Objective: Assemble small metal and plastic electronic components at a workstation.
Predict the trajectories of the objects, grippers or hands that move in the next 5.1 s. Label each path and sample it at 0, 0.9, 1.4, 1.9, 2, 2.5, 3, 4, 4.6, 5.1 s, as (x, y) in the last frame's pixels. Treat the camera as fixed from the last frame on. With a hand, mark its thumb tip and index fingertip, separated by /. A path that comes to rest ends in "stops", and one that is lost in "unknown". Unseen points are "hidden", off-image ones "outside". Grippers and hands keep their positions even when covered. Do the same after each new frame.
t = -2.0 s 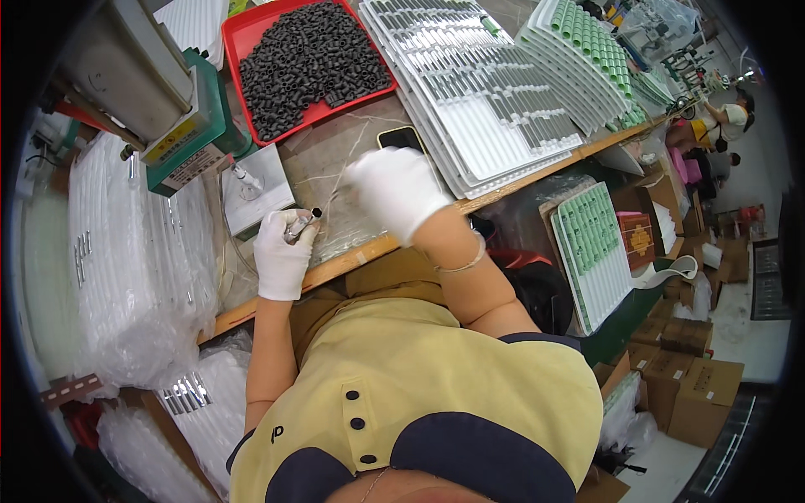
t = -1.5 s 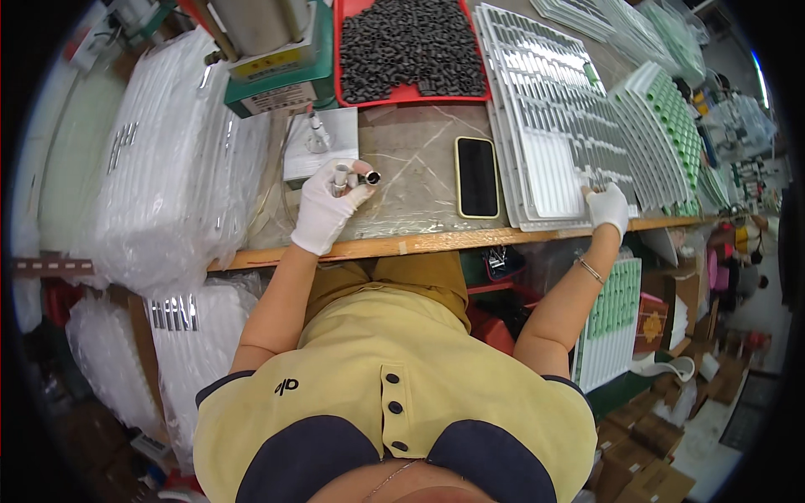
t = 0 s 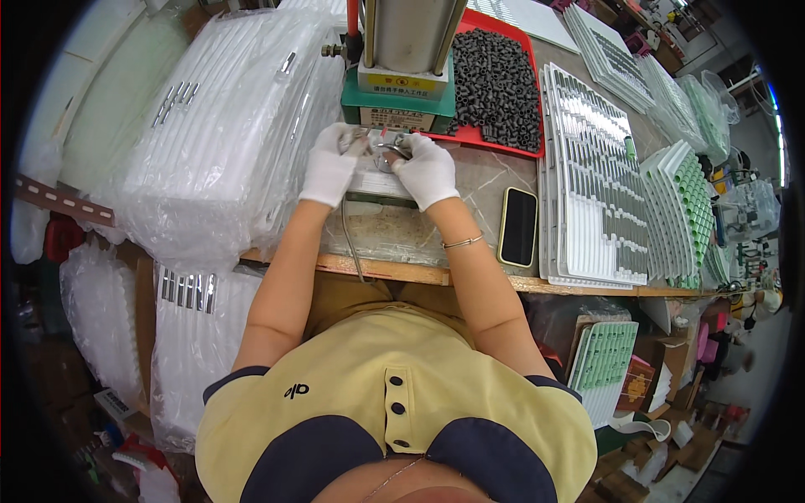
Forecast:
metal tweezers: (395, 150) (430, 224) (512, 153) (494, 170) (489, 173) (463, 196) hidden hidden (429, 205) (399, 153)
bunch of shiny silver tubes: (355, 141) (373, 235) (258, 176) (154, 123) (250, 167) (417, 193) (412, 210) (411, 209) (390, 198) (335, 152)
small black plastic insert: hidden hidden hidden hidden hidden (441, 194) (429, 214) (429, 212) hidden hidden
slim silver metal sleeve: hidden hidden hidden hidden hidden hidden hidden (556, 219) (413, 196) hidden
left hand: (366, 144)/(356, 136) (375, 232)/(367, 213) (170, 110)/(157, 112) (178, 123)/(180, 115) (271, 180)/(269, 160) (429, 211)/(423, 193) (426, 225)/(424, 211) (427, 224)/(426, 206) (408, 206)/(397, 180) (343, 145)/(353, 149)
right hand: (390, 156)/(404, 147) (412, 228)/(415, 209) (512, 158)/(514, 155) (498, 132)/(496, 135) (501, 132)/(499, 135) (470, 204)/(470, 197) (587, 237)/(586, 229) (564, 216)/(565, 217) (417, 206)/(427, 190) (393, 160)/(403, 150)

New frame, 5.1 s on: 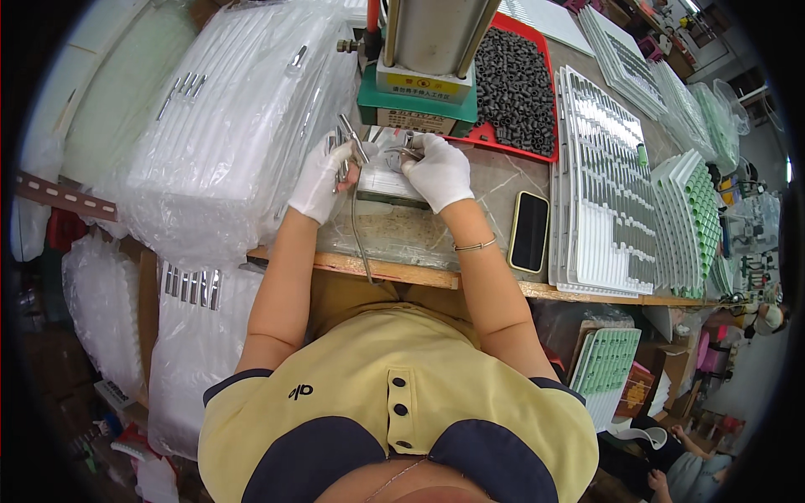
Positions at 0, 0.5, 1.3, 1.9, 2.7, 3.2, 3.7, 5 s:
metal tweezers: (410, 152) (441, 187) (529, 155) (502, 175) (450, 213) hidden hidden (409, 151)
bunch of shiny silver tubes: (345, 150) (399, 203) (304, 171) (217, 146) (431, 213) (412, 200) (411, 198) (355, 148)
slim silver metal sleeve: hidden hidden hidden hidden hidden (621, 226) (563, 205) hidden
left hand: (354, 143)/(363, 147) (416, 221)/(403, 213) (196, 93)/(183, 87) (244, 155)/(238, 137) (439, 220)/(433, 207) (429, 220)/(427, 201) (430, 215)/(422, 198) (373, 163)/(365, 155)
right hand: (404, 160)/(414, 149) (423, 193)/(421, 184) (532, 159)/(535, 158) (511, 134)/(513, 135) (474, 220)/(472, 219) (617, 232)/(625, 231) (565, 206)/(568, 204) (401, 161)/(413, 142)

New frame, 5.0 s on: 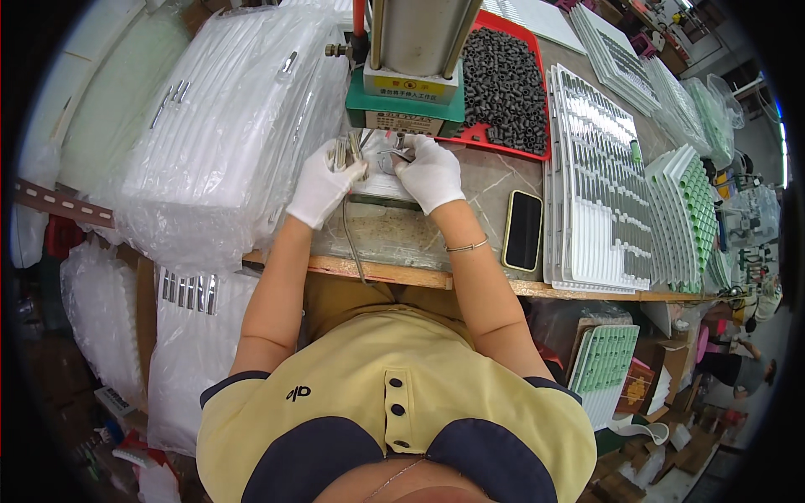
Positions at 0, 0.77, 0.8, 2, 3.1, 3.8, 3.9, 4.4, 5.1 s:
metal tweezers: (401, 153) (443, 227) (461, 226) hidden (472, 218) (455, 216) (452, 215) (440, 213) (400, 155)
bunch of shiny silver tubes: (347, 152) (313, 225) (286, 212) (160, 79) (416, 219) (410, 208) (410, 204) (390, 206) (375, 138)
slim silver metal sleeve: hidden hidden hidden hidden hidden (621, 223) (559, 213) (422, 207) hidden
left hand: (365, 167)/(357, 159) (332, 217)/(321, 205) (306, 202)/(296, 190) (177, 90)/(172, 94) (427, 233)/(424, 222) (431, 228)/(426, 212) (429, 225)/(424, 210) (416, 221)/(406, 207) (384, 155)/(376, 136)
right hand: (393, 164)/(405, 145) (425, 235)/(434, 215) (443, 236)/(454, 219) (489, 134)/(501, 138) (497, 228)/(499, 221) (607, 228)/(610, 231) (560, 223)/(564, 218) (429, 215)/(436, 198) (397, 160)/(405, 148)

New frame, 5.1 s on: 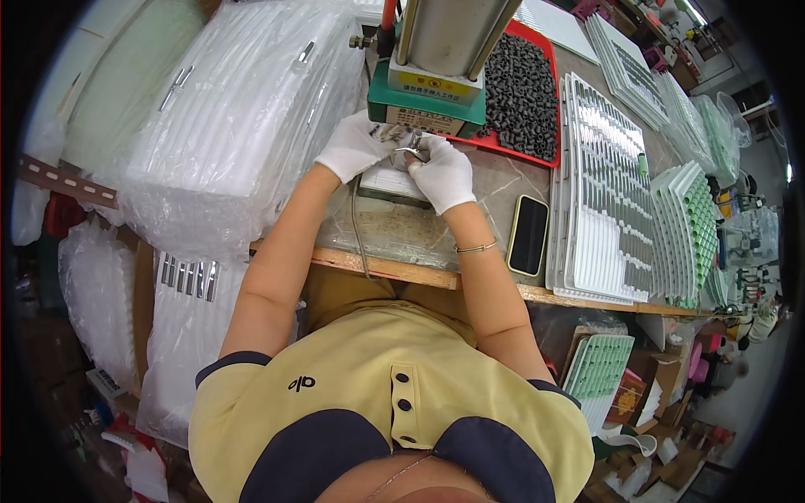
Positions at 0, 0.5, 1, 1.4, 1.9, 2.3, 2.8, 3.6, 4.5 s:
metal tweezers: (413, 152) (426, 231) (391, 255) (391, 253) (408, 253) (418, 252) (363, 268) (269, 281) (271, 268)
bunch of shiny silver tubes: (389, 133) (383, 238) (285, 292) (219, 281) (229, 277) (237, 276) (231, 290) (248, 288) (245, 289)
left hand: (397, 151)/(390, 132) (396, 261)/(389, 238) (296, 300)/(284, 293) (229, 296)/(215, 291) (250, 285)/(230, 283) (260, 287)/(236, 280) (249, 286)/(218, 284) (278, 306)/(238, 286) (256, 316)/(244, 304)
right hand: (410, 157)/(419, 146) (411, 232)/(413, 209) (377, 263)/(380, 253) (378, 261)/(380, 253) (393, 258)/(395, 251) (404, 259)/(405, 250) (349, 278)/(348, 265) (266, 291)/(260, 280) (279, 272)/(281, 263)

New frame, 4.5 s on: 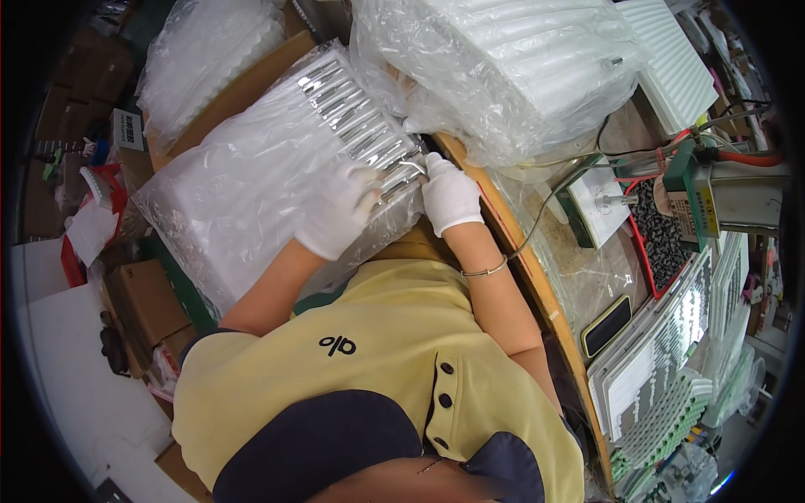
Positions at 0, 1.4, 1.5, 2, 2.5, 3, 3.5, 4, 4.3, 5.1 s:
metal tweezers: (420, 167) (641, 244) (639, 235) (641, 247) (642, 260) (640, 294) (622, 289) (614, 301) hidden hidden
shiny silver tube: hidden hidden hidden outside outside outside (599, 249) (589, 268) (586, 270) (595, 265)
small black plastic insert: hidden hidden hidden hidden hidden (637, 271) (620, 274) (602, 282) hidden hidden
left hand: (379, 196)/(379, 175) outside outside outside outside (552, 2)/outside (586, 253)/(594, 243) (581, 272)/(591, 263) (579, 275)/(588, 265) (588, 272)/(598, 261)
right hand: (424, 177)/(432, 172) (640, 248)/(642, 249) (640, 239)/(641, 241) (641, 238)/(639, 240) (644, 261)/(645, 261) (635, 297)/(641, 295) (623, 302)/(627, 298) (615, 314)/(614, 315) (624, 348)/(625, 343) (650, 362)/(653, 359)

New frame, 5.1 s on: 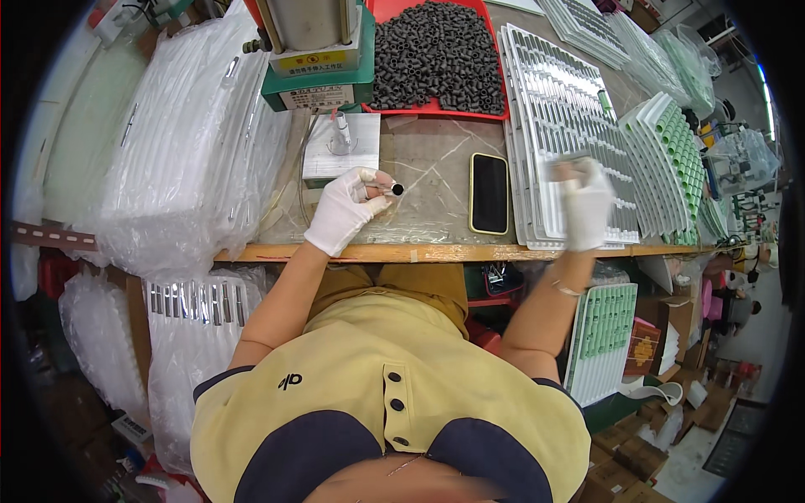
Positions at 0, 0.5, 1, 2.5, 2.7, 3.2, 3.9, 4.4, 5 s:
metal tweezers: hidden (395, 184) (398, 166) hidden hidden hidden hidden hidden hidden
shiny silver tube: (389, 190) (361, 189) (333, 137) (285, 217) (279, 259) hidden hidden hidden hidden
slim silver metal sleeve: (563, 165) (384, 179) hidden hidden hidden hidden hidden hidden hidden
left hand: (391, 200)/(389, 183) (368, 203)/(362, 188) (355, 162)/(336, 138) (309, 241)/(303, 228) (310, 264)/(302, 240) unknown
right hand: (554, 173)/(556, 166) (388, 189)/(392, 173) (373, 169)/(388, 157) (310, 216)/(304, 213) (270, 244)/(263, 242) (267, 231)/(265, 215) (363, 197)/(359, 190) (371, 199)/(369, 189) unknown

